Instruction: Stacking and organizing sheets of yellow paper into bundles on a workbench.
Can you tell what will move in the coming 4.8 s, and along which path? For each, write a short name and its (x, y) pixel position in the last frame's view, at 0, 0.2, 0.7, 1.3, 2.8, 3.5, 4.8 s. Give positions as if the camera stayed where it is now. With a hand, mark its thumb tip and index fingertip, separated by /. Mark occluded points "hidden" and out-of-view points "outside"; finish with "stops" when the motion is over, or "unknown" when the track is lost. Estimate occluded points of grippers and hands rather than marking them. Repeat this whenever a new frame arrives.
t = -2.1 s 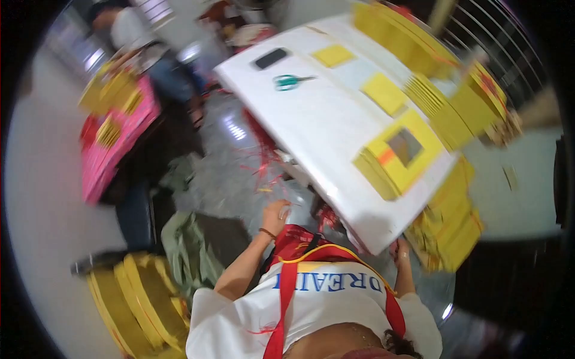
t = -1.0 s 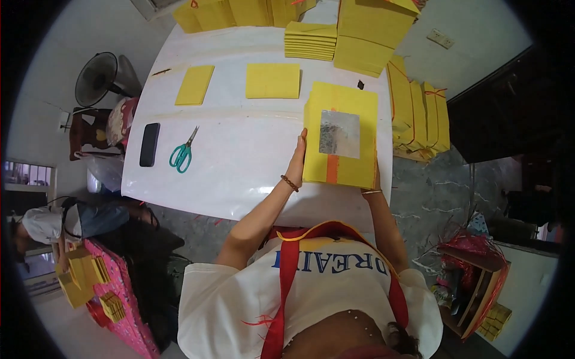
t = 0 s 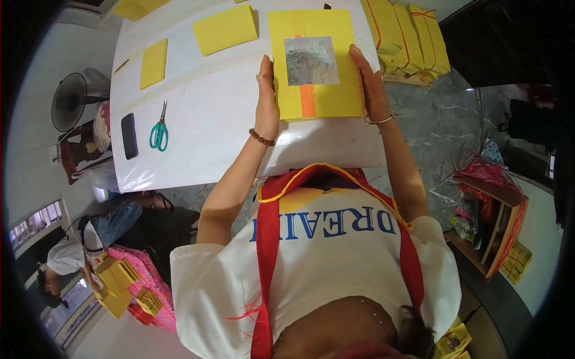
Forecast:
left hand: (257, 76)/(267, 57) (290, 90)/(276, 60) (297, 105)/(301, 96) (296, 93)/(294, 91) (278, 96)/(296, 85) (291, 69)/(291, 69) (327, 105)/(341, 73)
right hand: (372, 70)/(350, 50) (372, 81)/(351, 58) (356, 87)/(339, 85) (371, 83)/(339, 79) (346, 106)/(337, 89) (347, 78)/(349, 63) (342, 75)/(344, 63)

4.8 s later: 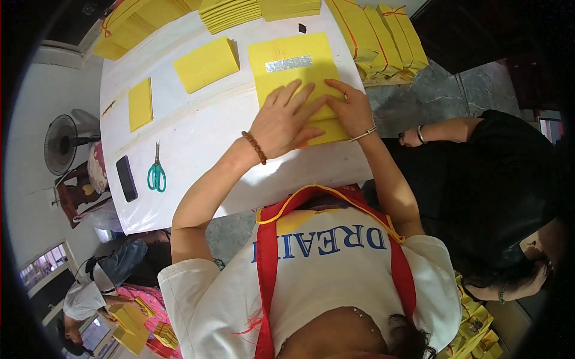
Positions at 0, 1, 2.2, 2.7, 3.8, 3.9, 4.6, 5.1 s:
folded yellow paper bundle: (301, 97) (304, 96) (301, 93) (302, 89) (218, 117) (218, 111) (213, 62) (210, 60)
left hand: (316, 131)/(325, 98) (296, 128)/(307, 96) (294, 123)/(299, 102) (295, 123)/(311, 94) (218, 137)/(223, 121) (210, 129)/(213, 112) (212, 77)/(214, 64) (210, 76)/(210, 60)
right hand: (326, 97)/(326, 84) (304, 138)/(308, 108) (306, 140)/(307, 109) (308, 135)/(312, 104) (351, 110)/(345, 94) (352, 109)/(346, 94) (368, 114)/(363, 107) (361, 124)/(356, 118)

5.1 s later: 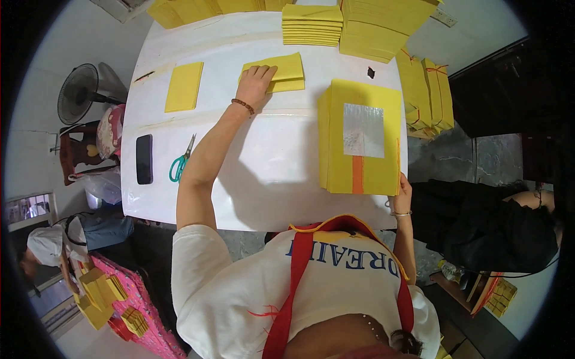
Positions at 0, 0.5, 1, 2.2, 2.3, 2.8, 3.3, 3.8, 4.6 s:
folded yellow paper bundle: (274, 69) (276, 74) (275, 150) (270, 165) (266, 165) (262, 181) (265, 152) (264, 152) (266, 147)
small pile of folded yellow paper: (280, 83) (278, 80) (276, 157) (272, 173) (270, 172) (262, 186) (263, 158) (262, 158) (266, 152)
left hand: (268, 85)/(274, 70) (273, 94)/(279, 77) (276, 167)/(283, 147) (248, 165)/(246, 153) (244, 166)/(242, 156) (250, 181)/(246, 167) (256, 141)/(245, 141) (259, 143)/(250, 127) (274, 171)/(281, 149)
right hand: (393, 176)/(389, 169) (387, 176)/(385, 168) (349, 229)/(344, 224) (280, 195)/(282, 173) (277, 197)/(282, 172) (280, 186)/(285, 167) (280, 165)/(291, 141) (280, 160)/(290, 136) (276, 177)/(282, 152)

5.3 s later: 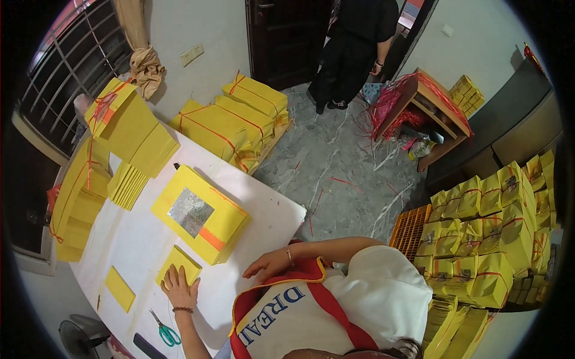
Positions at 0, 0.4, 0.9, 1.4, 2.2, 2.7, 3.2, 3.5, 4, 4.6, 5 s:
left hand: (196, 282)/(179, 268) (185, 265)/(183, 253) (189, 259)/(189, 247) (181, 252)/(183, 237) (216, 248)/(211, 244) (207, 242)/(207, 244) (203, 246)/(207, 252) (204, 248)/(205, 249) (205, 237)/(207, 240) (205, 238)/(208, 240) (208, 239)/(204, 230)
right hand: (258, 282)/(246, 277) (274, 222)/(275, 227) (231, 200)/(222, 196) (224, 181)/(211, 176) (226, 196)/(224, 210) (227, 188)/(223, 207) (362, 83)/(366, 63) (246, 175)/(230, 146) (233, 211)/(215, 193) (235, 206)/(218, 195) (231, 200)/(224, 195)

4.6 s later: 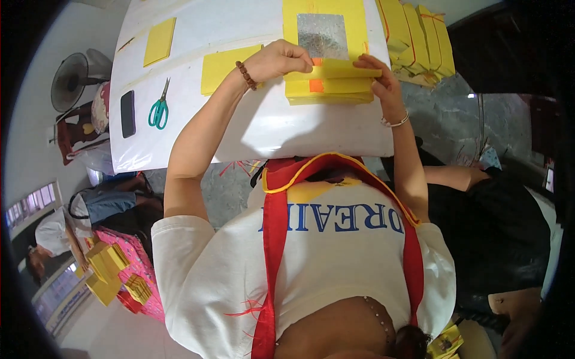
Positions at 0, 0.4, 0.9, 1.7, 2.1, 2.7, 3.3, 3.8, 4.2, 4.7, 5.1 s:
left hand: (308, 68)/(307, 73) (311, 72)/(315, 62) (289, 64)/(311, 57) (304, 42)/(295, 53) (303, 39)/(292, 48) (295, 43)/(283, 25) (291, 43)/(286, 31) (290, 43)/(291, 37) (290, 49)/(291, 41) stops
right hand: (368, 81)/(362, 55) (365, 72)/(362, 61) (363, 77)/(362, 55) (362, 58)/(368, 48) (361, 58)/(366, 48) (359, 54)/(364, 49) (355, 50)/(358, 48) (355, 54)/(357, 50) (357, 63)/(358, 58) stops

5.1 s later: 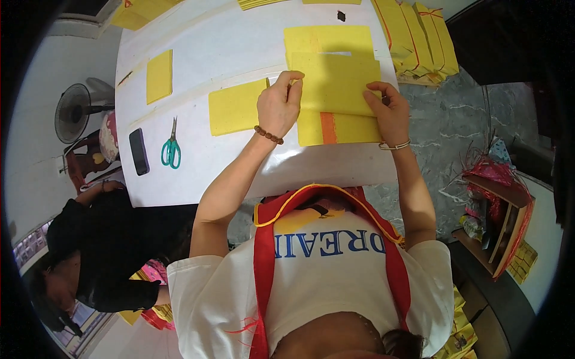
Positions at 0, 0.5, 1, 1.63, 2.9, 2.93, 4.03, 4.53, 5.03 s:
folded yellow paper bundle: (335, 84) (336, 84) (342, 87) (331, 87) (318, 74) (315, 74) (240, 104) (244, 103) (241, 96)
left hand: (299, 82)/(299, 78) (350, 124)/(353, 89) (346, 128)/(345, 92) (346, 113)/(346, 96) (346, 89)/(344, 77) (345, 87)/(345, 75) (233, 124)/(239, 104) (240, 127)/(242, 106) (249, 119)/(242, 98)
right hand: (366, 93)/(367, 88) (365, 93)/(367, 88) (348, 138)/(351, 103) (351, 130)/(358, 97) (361, 114)/(379, 82) (362, 114)/(380, 83) (355, 126)/(357, 100) unknown

